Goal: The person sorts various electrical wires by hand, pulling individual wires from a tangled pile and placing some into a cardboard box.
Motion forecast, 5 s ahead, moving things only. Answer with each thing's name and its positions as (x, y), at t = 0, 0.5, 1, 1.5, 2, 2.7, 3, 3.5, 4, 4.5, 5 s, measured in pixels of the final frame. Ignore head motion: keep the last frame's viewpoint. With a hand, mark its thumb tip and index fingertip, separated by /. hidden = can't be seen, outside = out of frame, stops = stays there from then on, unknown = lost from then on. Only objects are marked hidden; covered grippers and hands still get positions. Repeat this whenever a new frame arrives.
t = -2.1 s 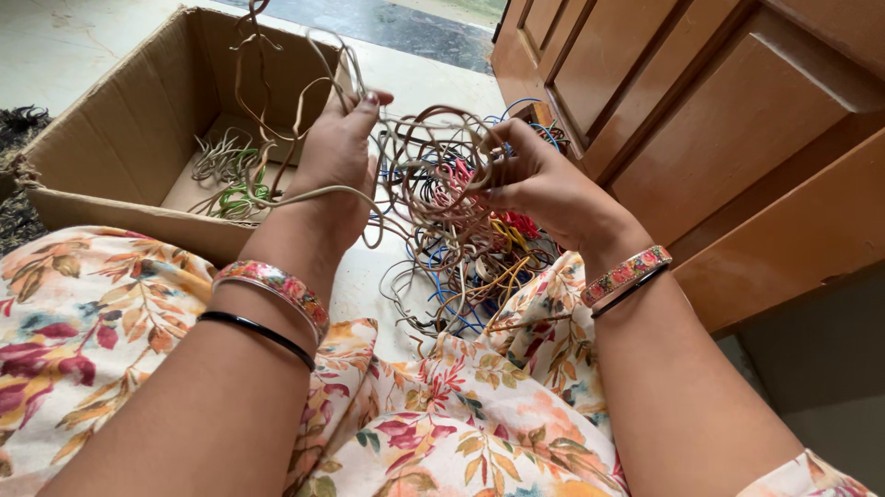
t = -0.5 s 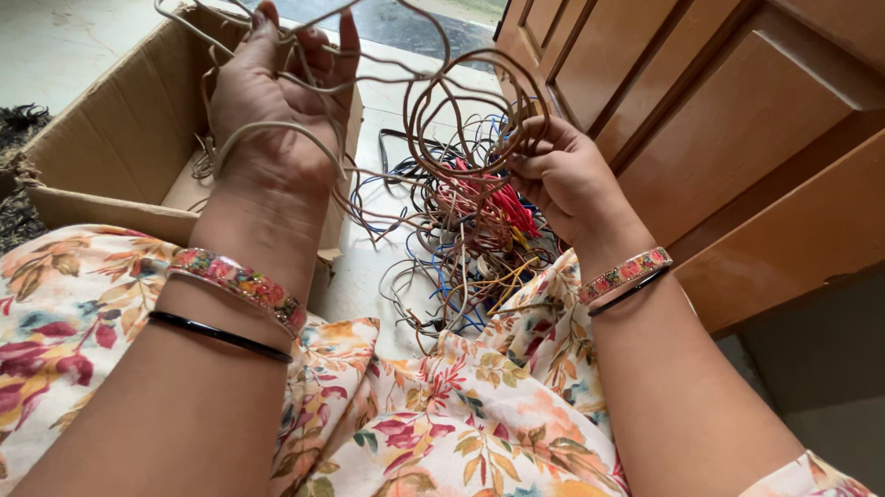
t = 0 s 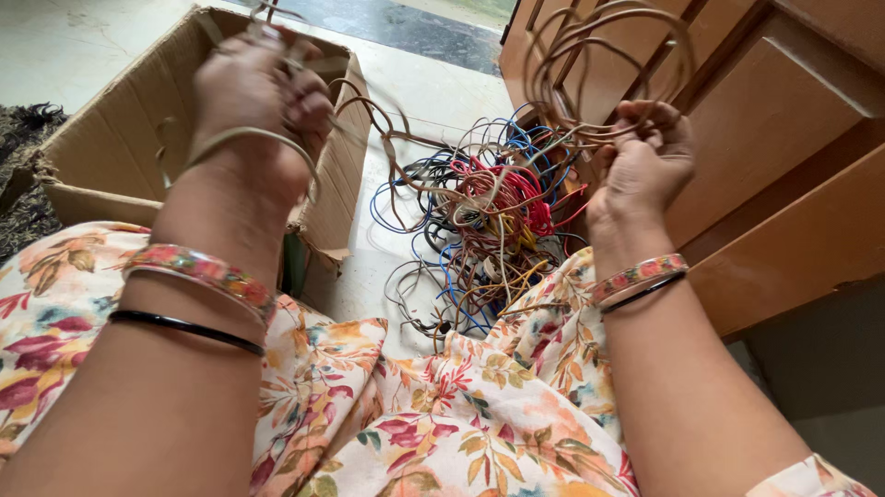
tangled brown and beige wire: (567, 90) (506, 100) (493, 85) (498, 89) (483, 97) (496, 85) (494, 81) (491, 91) (483, 92) (486, 90) (477, 87)
left hand: (289, 35)/(286, 33) (518, 158)/(510, 172) (471, 109)/(487, 110) (465, 59)/(484, 53) (489, 84)/(513, 76) (437, 71)/(457, 70) (443, 57)/(462, 52) (450, 69)/(466, 71) (448, 88)/(461, 87) (415, 67)/(430, 75) (437, 92)/(452, 94)
right hand: (619, 118)/(643, 106) (557, 112)/(562, 87) (547, 115)/(547, 90) (530, 132)/(533, 118) (516, 119)/(498, 111) (558, 110)/(557, 93) (554, 104)/(550, 81) (542, 105)/(544, 60) (550, 98)/(560, 49) (569, 98)/(577, 54) (544, 100)/(552, 44)

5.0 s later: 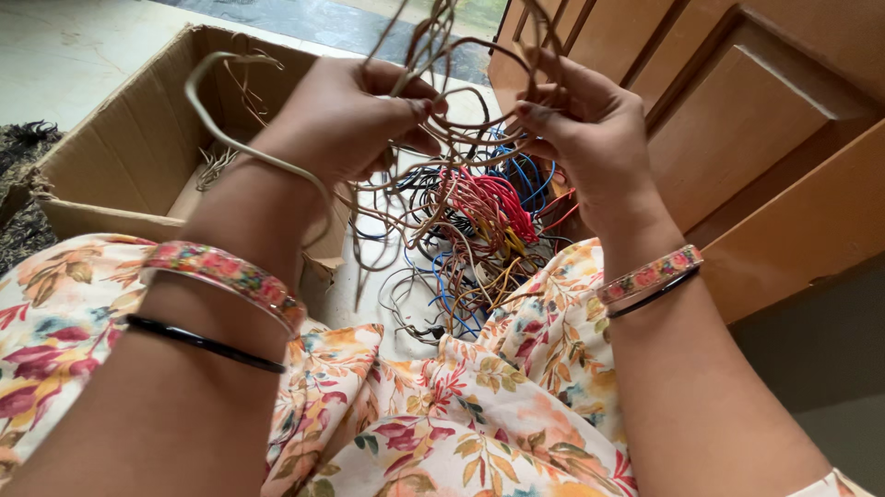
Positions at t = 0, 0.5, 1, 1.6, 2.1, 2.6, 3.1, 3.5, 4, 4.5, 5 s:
tangled brown and beige wire: (463, 97) (461, 91) (453, 99) (449, 121) (423, 138) (434, 145) (440, 147) (466, 133) (460, 145) (451, 145) (433, 133)
left hand: (425, 103)/(439, 104) (425, 130)/(439, 134) (426, 154)/(425, 152) (404, 156)/(419, 151) (420, 140)/(424, 147) (451, 154)/(453, 139) (471, 174)/(479, 112) (457, 154)/(486, 119) (430, 140)/(431, 141) (414, 160)/(413, 170) (384, 124)/(385, 130)
right hand: (528, 108)/(534, 55) (526, 114)/(530, 61) (509, 131)/(509, 72) (498, 140)/(496, 82) (477, 143)/(463, 87) (470, 119)/(463, 145) (485, 136)/(473, 149) (546, 106)/(533, 109) (631, 96)/(625, 94) (641, 101)/(634, 102) (622, 98)/(621, 97)

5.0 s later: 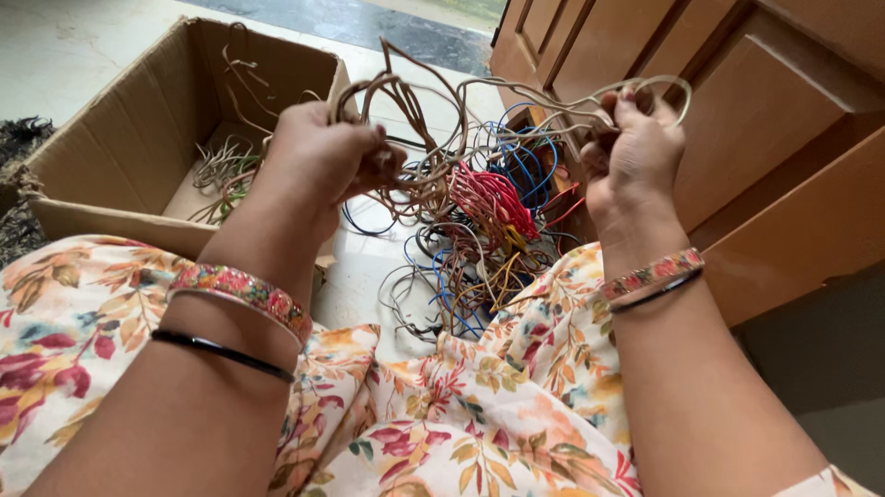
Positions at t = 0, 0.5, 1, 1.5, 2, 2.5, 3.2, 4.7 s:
tangled brown and beige wire: (429, 131) (425, 138) (425, 142) (417, 136) (416, 123) (423, 130) (449, 150) (470, 175)
left hand: (377, 122)/(379, 128) (414, 115)/(419, 120) (416, 120)/(421, 125) (365, 113)/(369, 119) (350, 87)/(357, 94) (378, 96)/(370, 94) (420, 131)/(409, 128) (346, 161)/(320, 129)
right hand: (625, 94)/(624, 92) (439, 145)/(455, 129) (464, 132)/(461, 123) (590, 95)/(580, 91) (579, 107)/(576, 100) (577, 89)/(572, 78) (587, 95)/(582, 88) (602, 108)/(590, 88)

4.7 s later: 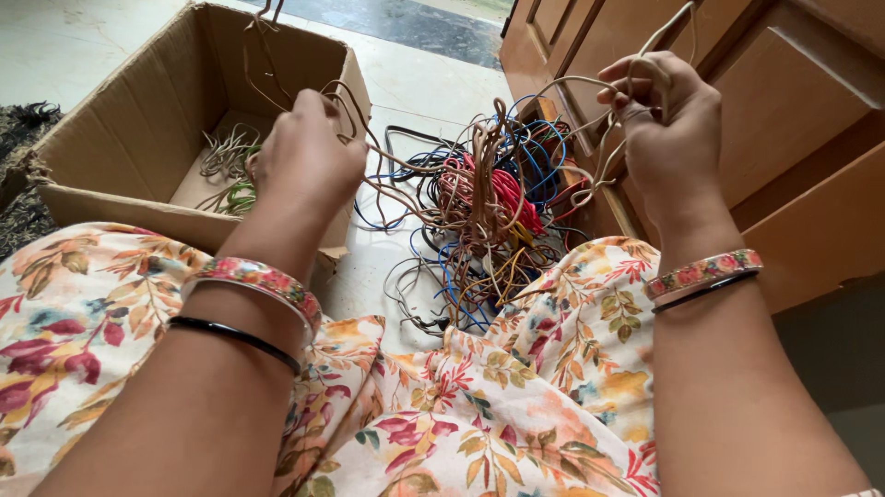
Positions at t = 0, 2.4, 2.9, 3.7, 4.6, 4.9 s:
tangled brown and beige wire: (484, 166) outside (454, 111) stops
coil of red wire: (498, 197) (498, 197) (469, 206) (480, 34) (340, 46) (377, 79)
left hand: (356, 149)/(330, 116) (496, 17)/outside (459, 143)/(443, 132) (446, 72)/(397, 70) (320, 44)/(319, 47) (354, 83)/(361, 88)
right hand: (622, 98)/(610, 77) (505, 21)/(492, 18) (472, 207)/(477, 212) (584, 40)/(555, 47) (505, 136)/(490, 144) (481, 124)/(460, 117)

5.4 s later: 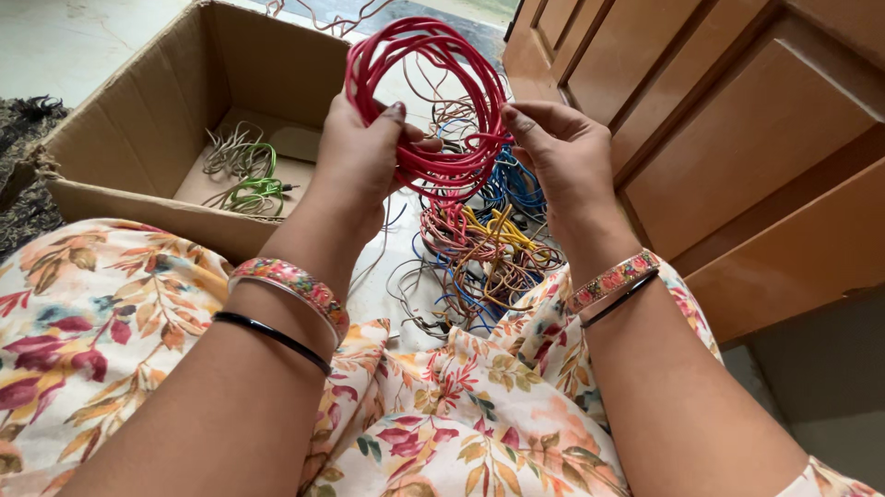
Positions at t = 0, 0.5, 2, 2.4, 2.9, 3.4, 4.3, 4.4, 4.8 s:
coil of red wire: (427, 108) (460, 96) (392, 109) (393, 147) (377, 74) (390, 88) (444, 189) (451, 188) (339, 57)
left hand: (396, 107)/(391, 100) (438, 103)/(411, 91) (335, 57)/(337, 72) (350, 73)/(359, 109) (354, 27)/(369, 20) (320, 15)/(347, 20) (444, 121)/(451, 147) (415, 114)/(429, 135) (247, 26)/(261, 16)
right hand: (510, 114)/(508, 108) (467, 163)/(471, 146) (587, 106)/(567, 124) (667, 111)/(661, 109) (521, 120)/(514, 126) (581, 140)/(569, 143) (497, 142)/(492, 119) (501, 129)/(499, 115) (540, 205)/(538, 189)

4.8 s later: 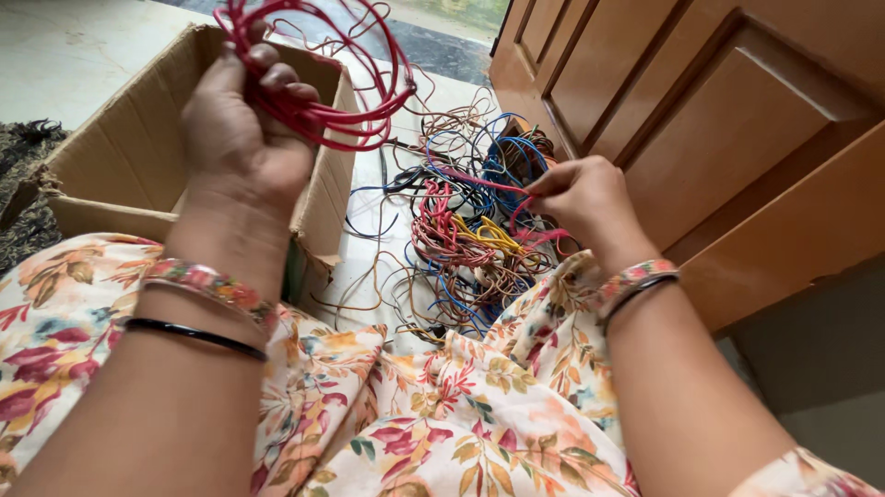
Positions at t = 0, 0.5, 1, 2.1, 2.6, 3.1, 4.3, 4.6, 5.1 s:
coil of red wire: (329, 72) (421, 180) (422, 195) (413, 187) (406, 173) (418, 238) (420, 248) (423, 255) (432, 260)
left hand: (244, 47)/(257, 37) (403, 115)/(424, 129) (381, 100)/(388, 95) (370, 94)/(387, 99) (313, 71)/(309, 72) (419, 136)/(433, 152) (431, 143)/(449, 156) (308, 63)/(309, 44) (258, 12)/(262, 5)
right hand: (529, 210)/(527, 194) (500, 182)/(499, 93) (503, 134)/(493, 118) (512, 134)/(507, 113) (523, 242)/(494, 215) (488, 144)/(482, 131) (467, 161)/(454, 149) (508, 174)/(498, 165) (539, 205)/(527, 207)

